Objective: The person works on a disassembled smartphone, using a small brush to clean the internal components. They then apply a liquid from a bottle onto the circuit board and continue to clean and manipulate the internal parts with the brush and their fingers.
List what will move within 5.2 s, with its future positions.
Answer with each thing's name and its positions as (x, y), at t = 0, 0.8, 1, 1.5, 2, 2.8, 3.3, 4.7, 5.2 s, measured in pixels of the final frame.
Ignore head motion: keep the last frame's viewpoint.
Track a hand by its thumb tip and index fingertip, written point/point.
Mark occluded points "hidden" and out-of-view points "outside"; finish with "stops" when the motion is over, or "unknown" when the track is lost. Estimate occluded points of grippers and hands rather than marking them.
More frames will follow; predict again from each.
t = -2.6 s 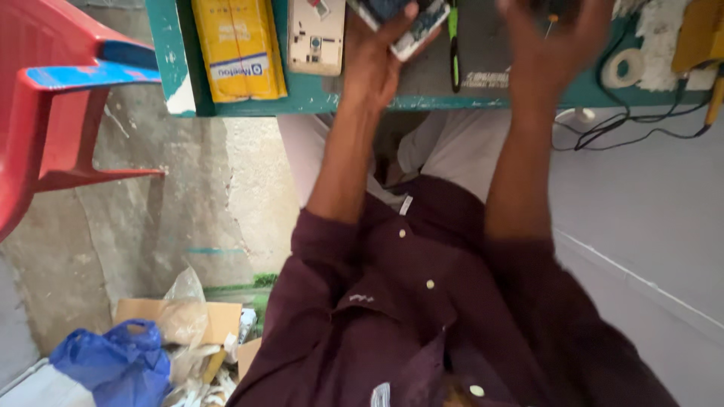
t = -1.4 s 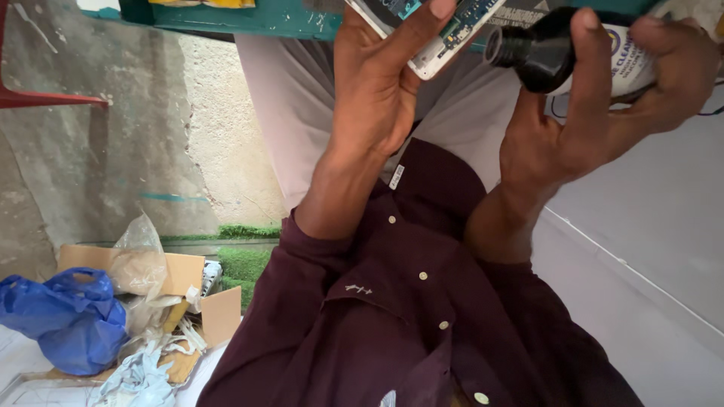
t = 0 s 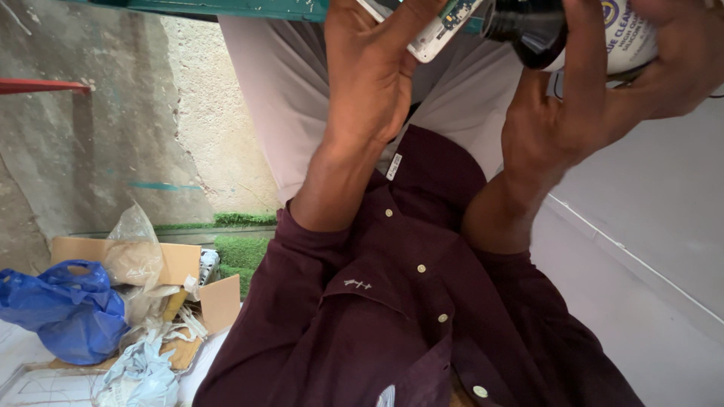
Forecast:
left hand: outside outside/(428, 2) outside (429, 2)/outside (428, 3)/outside (439, 3)/outside (439, 4)/(438, 3) (446, 6)/outside (448, 4)/outside
right hand: (552, 57)/(574, 8) (561, 66)/(575, 8) (564, 62)/(573, 12) (561, 65)/(575, 12) (560, 72)/(578, 10) (558, 47)/(574, 13) (554, 39)/(574, 13) unknown

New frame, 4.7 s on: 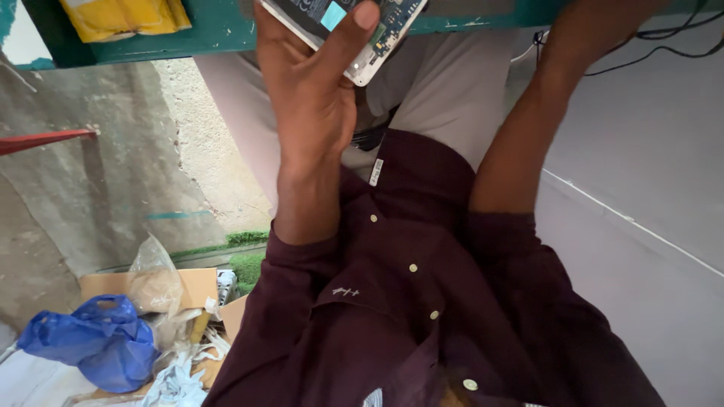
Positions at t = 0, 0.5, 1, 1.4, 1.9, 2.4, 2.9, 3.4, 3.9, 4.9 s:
opened white smartphone: (343, 20) (344, 17) (332, 24) (341, 30) (339, 27) (336, 22) (330, 13) (326, 8) (322, 2) outside
small black and green brush: hidden hidden hidden (478, 33) (468, 29) (476, 7) (416, 49) (407, 53) (407, 45) (451, 30)
left hand: (365, 18)/outside (369, 15)/outside (354, 19)/outside (365, 9)/(353, 13) (359, 10)/(349, 10) (341, 14)/outside (348, 11)/outside (350, 8)/outside (344, 2)/outside outside

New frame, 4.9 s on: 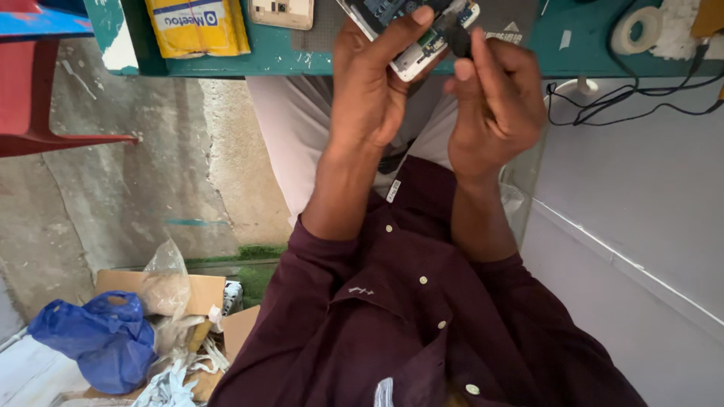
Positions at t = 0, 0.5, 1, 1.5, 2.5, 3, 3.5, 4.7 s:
opened white smartphone: (407, 23) (410, 26) (408, 28) (403, 28) (401, 28) (393, 28) stops
small black and green brush: (466, 61) (454, 66) (452, 66) (450, 65) (444, 54) (473, 57) (452, 56) (457, 54)
left hand: (417, 15)/(408, 0) (420, 16)/(407, 6) (419, 17)/(407, 8) (416, 17)/(402, 7) (415, 23)/(404, 16) (410, 19)/(392, 5) (417, 17)/(397, 13) (413, 16)/(391, 4)
right hand: (460, 63)/(477, 37) (456, 63)/(467, 38) (457, 61)/(467, 37) (451, 60)/(464, 35) (435, 51)/(449, 32) (469, 58)/(479, 39) (448, 59)/(459, 38) (452, 59)/(461, 38)

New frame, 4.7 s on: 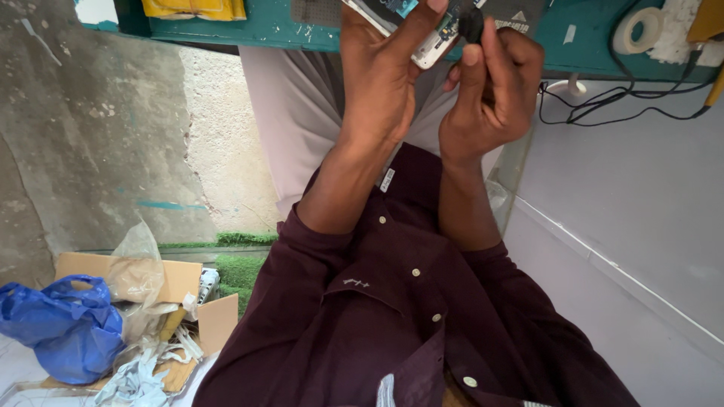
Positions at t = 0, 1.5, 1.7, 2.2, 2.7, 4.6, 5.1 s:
opened white smartphone: (414, 15) (407, 12) (409, 12) (405, 13) (403, 17) (418, 34) (415, 34)
small black and green brush: (475, 45) (489, 46) (463, 45) (465, 32) (452, 36) hidden hidden
left hand: (436, 1)/outside (428, 4)/outside (429, 5)/outside (423, 5)/outside (417, 11)/outside (432, 22)/(427, 16) (431, 26)/(426, 18)
right hand: (469, 50)/(483, 28) (484, 46)/(496, 27) (458, 48)/(472, 29) (454, 38)/(470, 19) (445, 44)/(456, 28) unknown

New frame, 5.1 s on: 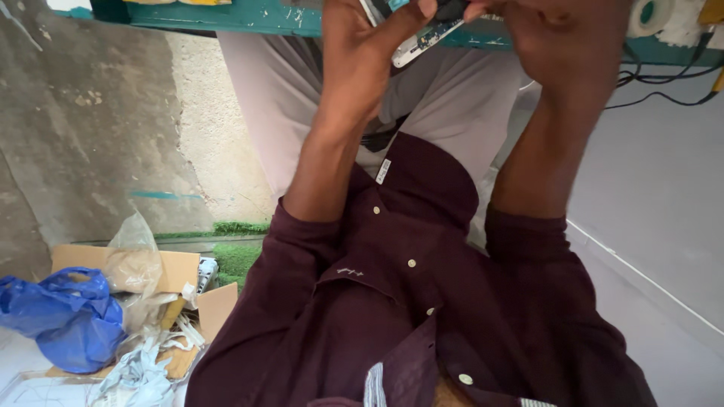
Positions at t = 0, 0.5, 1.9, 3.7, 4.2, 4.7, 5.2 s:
opened white smartphone: (411, 16) (403, 15) (407, 0) outside outside outside outside
small black and green brush: hidden (453, 25) outside hidden hidden hidden hidden
left hand: (428, 6)/outside (428, 5)/outside outside outside outside outside outside

